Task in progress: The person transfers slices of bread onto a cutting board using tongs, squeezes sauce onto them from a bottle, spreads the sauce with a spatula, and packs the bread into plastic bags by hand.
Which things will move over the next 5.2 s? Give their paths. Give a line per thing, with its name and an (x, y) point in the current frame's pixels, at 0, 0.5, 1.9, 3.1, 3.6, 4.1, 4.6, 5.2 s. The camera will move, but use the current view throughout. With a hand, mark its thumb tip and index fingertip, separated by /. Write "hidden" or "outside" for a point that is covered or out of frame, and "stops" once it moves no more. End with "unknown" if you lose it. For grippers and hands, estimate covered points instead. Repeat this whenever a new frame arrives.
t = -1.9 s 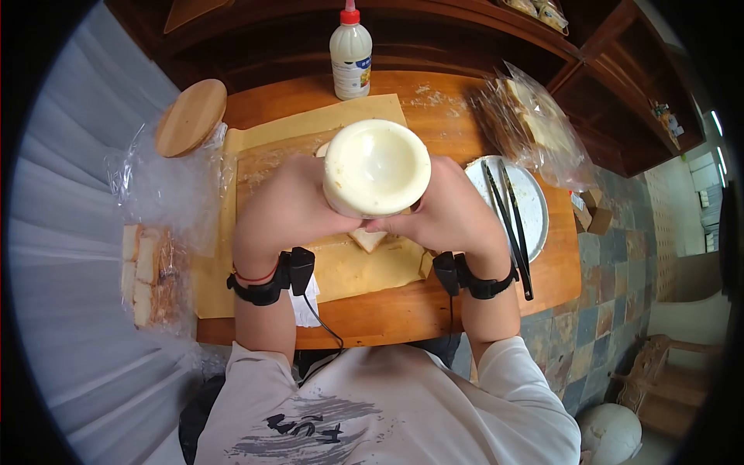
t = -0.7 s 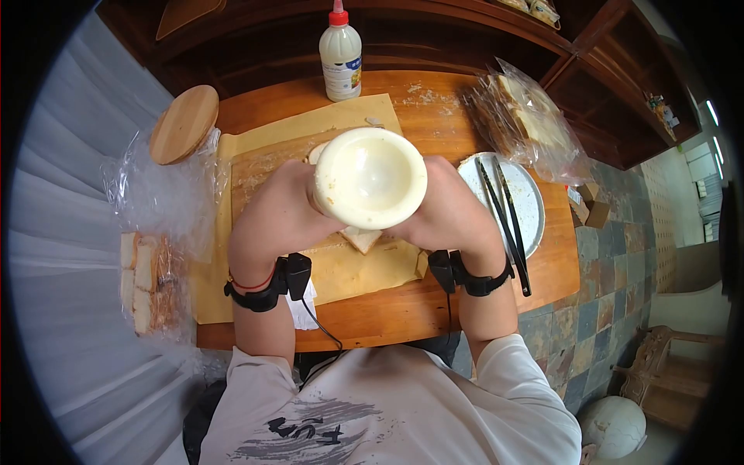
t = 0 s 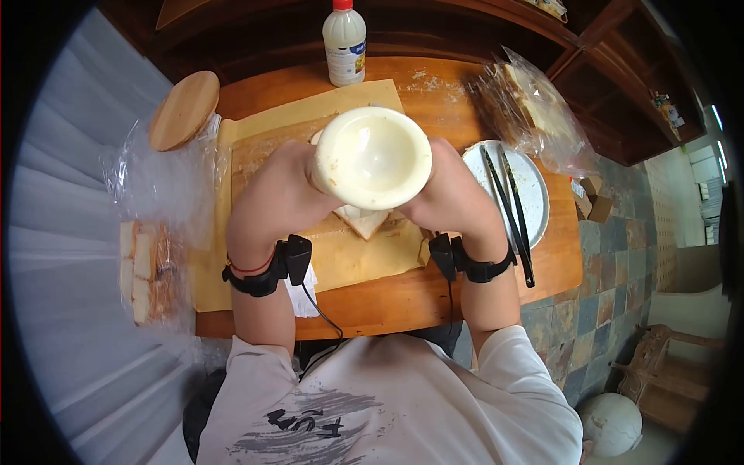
large mayonnaise squeeze bottle with red cap: (371, 160) (373, 162) (380, 152) (349, 105) (387, 111) (459, 108) (451, 100) (441, 105)
left hand: (358, 185)/(349, 168) (354, 186)/(346, 171) (373, 197)/(366, 167) (354, 123)/(324, 72) (324, 101)/(343, 92) (309, 103)/(328, 108) (263, 90)/(283, 99) (249, 93)/(265, 98)
right hand: (389, 187)/(372, 169) (384, 186)/(369, 169) (386, 200)/(373, 160) (406, 158)/(364, 107) (409, 133)/(416, 95) (460, 113)/(476, 113) (456, 109)/(469, 105) (424, 217)/(439, 203)

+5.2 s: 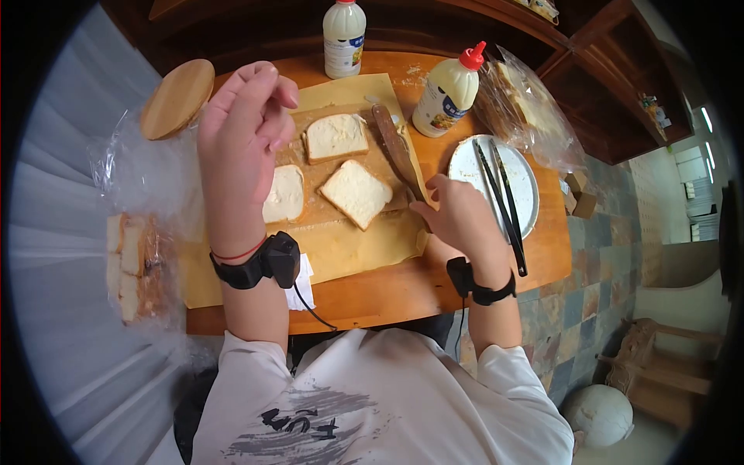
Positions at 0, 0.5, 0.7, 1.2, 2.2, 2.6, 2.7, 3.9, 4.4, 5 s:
wooden spatula: (401, 159) (410, 161) (371, 208) (396, 208) (414, 213) (387, 227) (413, 213) (417, 192) (408, 198) (410, 202)
left hand: (262, 72)/(278, 78) (239, 71)/(259, 67) (229, 76)/(255, 66) (238, 74)/(268, 63) (235, 76)/(254, 79) (246, 76)/(263, 80) (244, 74)/(260, 79) (245, 71)/(271, 64) (243, 70)/(259, 75) (256, 71)/(275, 67)
right hand: (421, 207)/(435, 194) (436, 205)/(443, 197) (424, 240)/(420, 218) (448, 243)/(441, 221) (468, 246)/(461, 225) (445, 253)/(437, 233) (464, 245)/(457, 225) (459, 230)/(456, 209) (452, 233)/(447, 213) (460, 238)/(452, 218)

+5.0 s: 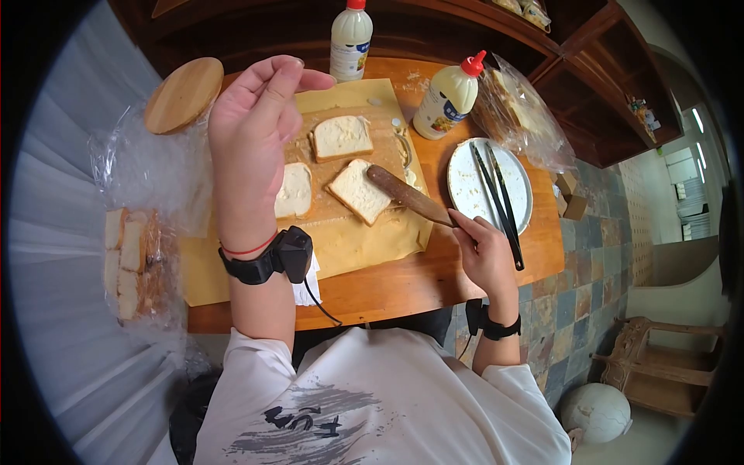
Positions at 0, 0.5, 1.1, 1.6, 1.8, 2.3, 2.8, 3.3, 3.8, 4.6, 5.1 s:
wooden spatula: (414, 199) (416, 199) (415, 192) (441, 180) (434, 185) (406, 160) (395, 137) stops
black tongs: (499, 202) (499, 202) (499, 202) (499, 202) (499, 202) (499, 202) (499, 202) (502, 201) (503, 195) (567, 237) (563, 183)
clear plastic bag of sliced bread: (523, 114) (523, 114) (523, 114) (523, 114) (523, 114) (523, 114) (523, 114) (523, 114) (523, 114) (535, 121) (545, 123)
left hand: (291, 63)/(305, 62) (292, 63)/(302, 65) (267, 59)/(286, 75) (270, 60)/(289, 63) (274, 59)/(294, 72) (284, 56)/(282, 99) (285, 54)/(294, 98) (255, 74)/(273, 127) (504, 150)/(499, 154) (553, 140)/(548, 136) (565, 116)/(561, 115)
right hand: (462, 232)/(454, 213) (464, 231)/(457, 213) (458, 226)/(453, 208) (475, 217)/(474, 203) (470, 222)/(469, 209) (431, 202)/(431, 182) (456, 212)/(461, 195) (514, 244)/(523, 235) (510, 232)/(520, 227) (570, 271)/(574, 269) (574, 217)/(577, 216)

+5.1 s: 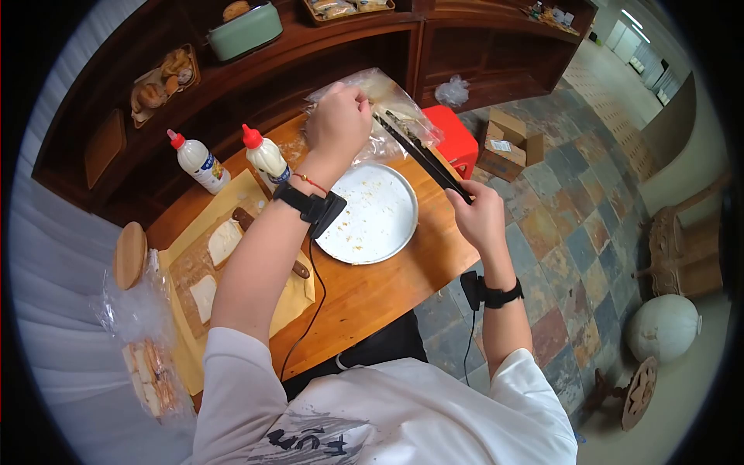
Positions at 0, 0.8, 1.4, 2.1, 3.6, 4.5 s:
black tongs: (427, 159) (426, 151) (413, 133) (419, 133) (493, 233) (309, 278)
slice of white bread: hidden hidden hidden (360, 87) (432, 189) (210, 284)
clear plastic bag of sliced bread: (378, 114) (370, 119) (364, 118) (363, 116) (369, 122) (332, 142)
left hand: (364, 101)/(361, 104) (363, 125)/(359, 125) (368, 114)/(363, 114) (329, 107)/(324, 126) (333, 107)/(307, 104) (164, 335)/(174, 344)
right hand: (454, 188)/(464, 182) (437, 160)/(432, 169) (415, 128)/(408, 129) (429, 133)/(425, 142) (519, 265)/(504, 272) (336, 301)/(337, 311)

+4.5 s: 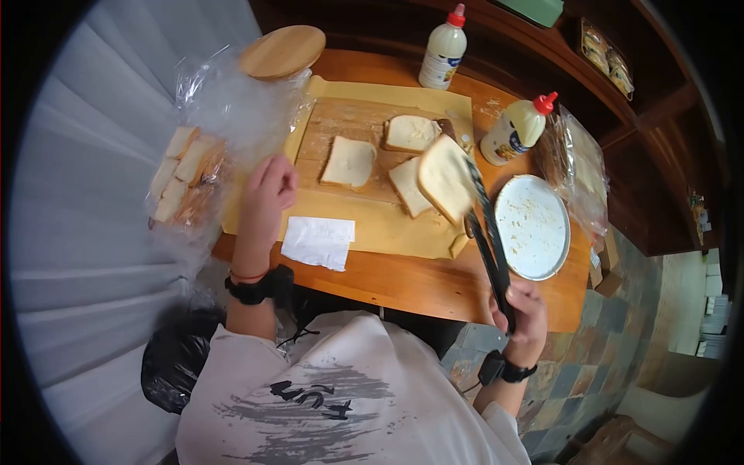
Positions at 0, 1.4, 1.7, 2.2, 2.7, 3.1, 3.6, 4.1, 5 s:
black tongs: (491, 246) (379, 137) (390, 126) (377, 140) (368, 143) (371, 140) (363, 142) (418, 152) (525, 215)
slice of white bread: (448, 178) (341, 109) (355, 84) (340, 117) (335, 119) (346, 121) stops
left hand: (286, 158)/(290, 178) (229, 188)/(234, 204) (229, 188)/(236, 204) unknown
right hand: (512, 290)/(494, 293) (405, 164)/(417, 163) (421, 154)/(431, 144) (404, 170)/(413, 161) (390, 171)/(401, 163) (401, 172)/(408, 155) (404, 164)/(411, 154) (462, 167)/(476, 174) (539, 256)/(547, 253)

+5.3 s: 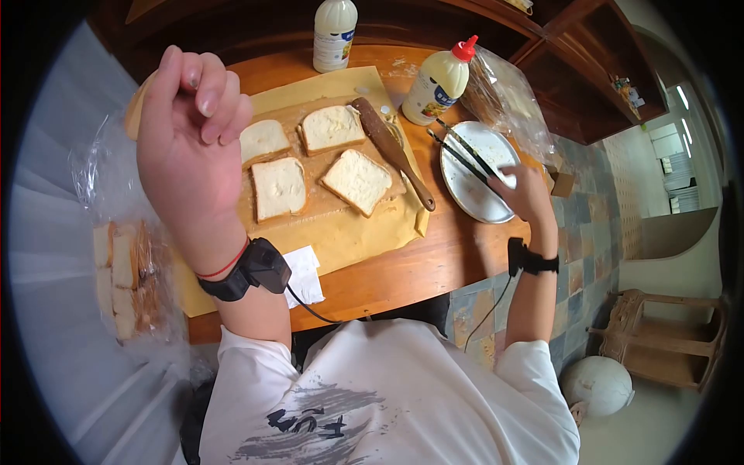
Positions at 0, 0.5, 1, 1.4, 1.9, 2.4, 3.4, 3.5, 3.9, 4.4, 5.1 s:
large mayonnaise squeeze bottle with red cap: (437, 86) (430, 77) (383, 164) (311, 107) (262, 76) (256, 87) (253, 88) (255, 87) (252, 88) (261, 82) (256, 90)
left hand: (172, 56)/(186, 89) (186, 46)/(207, 75) (358, 118)/(392, 75) (288, 139)/(274, 95) (255, 119)/(243, 92) (247, 119)/(237, 96) (252, 126)/(241, 110) (250, 128)/(238, 111) (253, 130)/(238, 111) (267, 121)/(257, 102) (248, 121)/(237, 109)
right hand: (494, 180)/(501, 171) (429, 70)/(442, 69) (373, 88)/(355, 106) (334, 87)/(312, 75) (265, 119)/(275, 79) (261, 125)/(268, 93) (266, 125)/(275, 101) (264, 126)/(273, 103) (263, 130)/(271, 105) (279, 118)/(288, 96) (260, 123)/(262, 105)

